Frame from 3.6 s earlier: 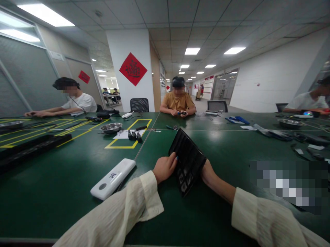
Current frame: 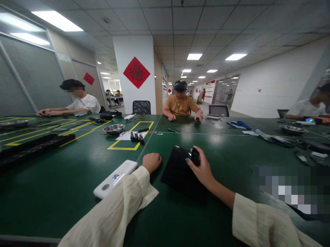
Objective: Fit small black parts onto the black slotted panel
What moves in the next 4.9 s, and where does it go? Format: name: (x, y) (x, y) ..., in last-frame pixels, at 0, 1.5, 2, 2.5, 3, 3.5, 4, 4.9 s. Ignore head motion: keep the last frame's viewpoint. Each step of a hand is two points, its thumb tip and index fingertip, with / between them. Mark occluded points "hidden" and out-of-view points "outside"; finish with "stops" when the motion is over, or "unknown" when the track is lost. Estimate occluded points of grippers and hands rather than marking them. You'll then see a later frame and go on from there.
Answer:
black slotted panel: (183, 175) (185, 185) (187, 185) (187, 185) (184, 179) (184, 179) (185, 178) (191, 173)
small black hinge bracket: (194, 156) (190, 164) (192, 164) (191, 163) (186, 160) (187, 161) (187, 161) (192, 156)
right hand: (189, 161)/(194, 148) (185, 169)/(186, 153) (187, 170)/(187, 154) (186, 167)/(187, 153) (182, 164)/(182, 150) (181, 174)/(185, 151) (163, 207)/(160, 184) (172, 195)/(168, 180)

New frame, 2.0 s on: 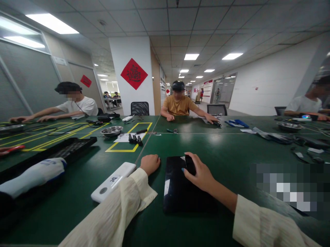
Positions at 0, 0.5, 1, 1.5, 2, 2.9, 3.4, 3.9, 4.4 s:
black slotted panel: (186, 186) (186, 185) (182, 180) (182, 179) (183, 179) (190, 173) (204, 162) (218, 155) (229, 152)
small black hinge bracket: (190, 165) (189, 163) (184, 160) (185, 161) (185, 161) (190, 156) (205, 148) (218, 144) (230, 141)
right hand: (185, 170)/(185, 155) (184, 168)/(185, 153) (180, 165)/(180, 151) (179, 175)/(182, 151) (162, 209)/(158, 185) (170, 197)/(166, 181) (186, 176)/(184, 166) (203, 161)/(201, 160) (216, 155)/(213, 150)

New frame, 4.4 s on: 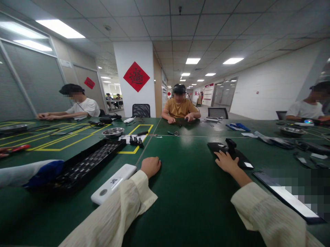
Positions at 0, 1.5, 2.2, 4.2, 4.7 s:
black slotted panel: (230, 156) (255, 155) (256, 155) hidden (257, 156)
small black hinge bracket: (231, 145) (254, 144) (256, 145) hidden (256, 142)
right hand: (217, 159)/(215, 153) (240, 156)/(240, 156) (241, 157)/(241, 155) unknown

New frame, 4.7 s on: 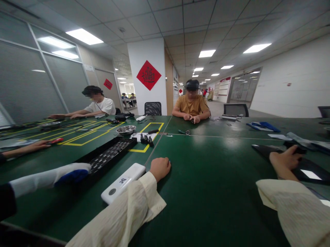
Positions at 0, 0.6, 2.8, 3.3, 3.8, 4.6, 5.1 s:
black slotted panel: (292, 164) (292, 164) (292, 163) (292, 162) (292, 161) (278, 151) (219, 152)
small black hinge bracket: (294, 148) (287, 142) (163, 165) stops
left hand: (169, 162)/(166, 165) (169, 162)/(167, 165) (184, 167)/(185, 162) (187, 180)/(190, 179) (187, 182)/(193, 180) (187, 172)/(191, 166) (180, 165)/(183, 159)
right hand: (273, 149)/(296, 147) (267, 148)/(284, 140) (273, 156)/(278, 151) unknown

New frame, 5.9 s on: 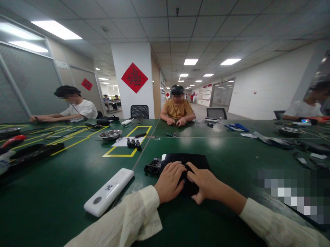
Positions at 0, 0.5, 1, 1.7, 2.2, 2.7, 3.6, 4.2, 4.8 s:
black slotted panel: (186, 172) (187, 178) stops
small black hinge bracket: (153, 167) (153, 167) (153, 167) (153, 167) (153, 167) (153, 167) (158, 164) (159, 163) (159, 156)
left hand: (183, 182)/(188, 173) (186, 185)/(191, 170) (186, 184)/(191, 172) (186, 187)/(192, 178) (187, 187)/(192, 178) (187, 188)/(192, 178) (158, 157)/(159, 154) (161, 163)/(158, 156) (160, 161)/(155, 145)
right hand: (196, 201)/(189, 179) (195, 201)/(192, 184) (219, 151)/(217, 147) (244, 152)/(252, 153) unknown

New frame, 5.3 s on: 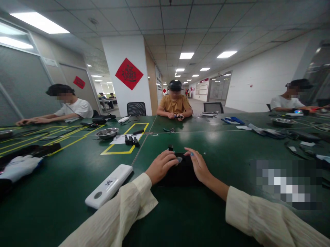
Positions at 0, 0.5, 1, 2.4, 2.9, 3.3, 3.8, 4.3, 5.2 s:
small black hinge bracket: (176, 156) (180, 163) (186, 155) (183, 155) stops
left hand: (170, 164)/(178, 162) (179, 178)/(186, 181) (169, 163)/(176, 155) (170, 164)/(173, 158) (170, 163)/(173, 151) (173, 165)/(176, 156) (174, 169)/(181, 162) (175, 170)/(182, 164) (177, 167)/(184, 162)
right hand: (192, 155)/(185, 149) (184, 158)/(181, 154) (193, 151)/(193, 147) (187, 155)/(184, 151) (206, 149)/(203, 147) (207, 154)/(202, 151) (206, 155)/(200, 152) (204, 155)/(199, 155) (184, 169)/(177, 163)

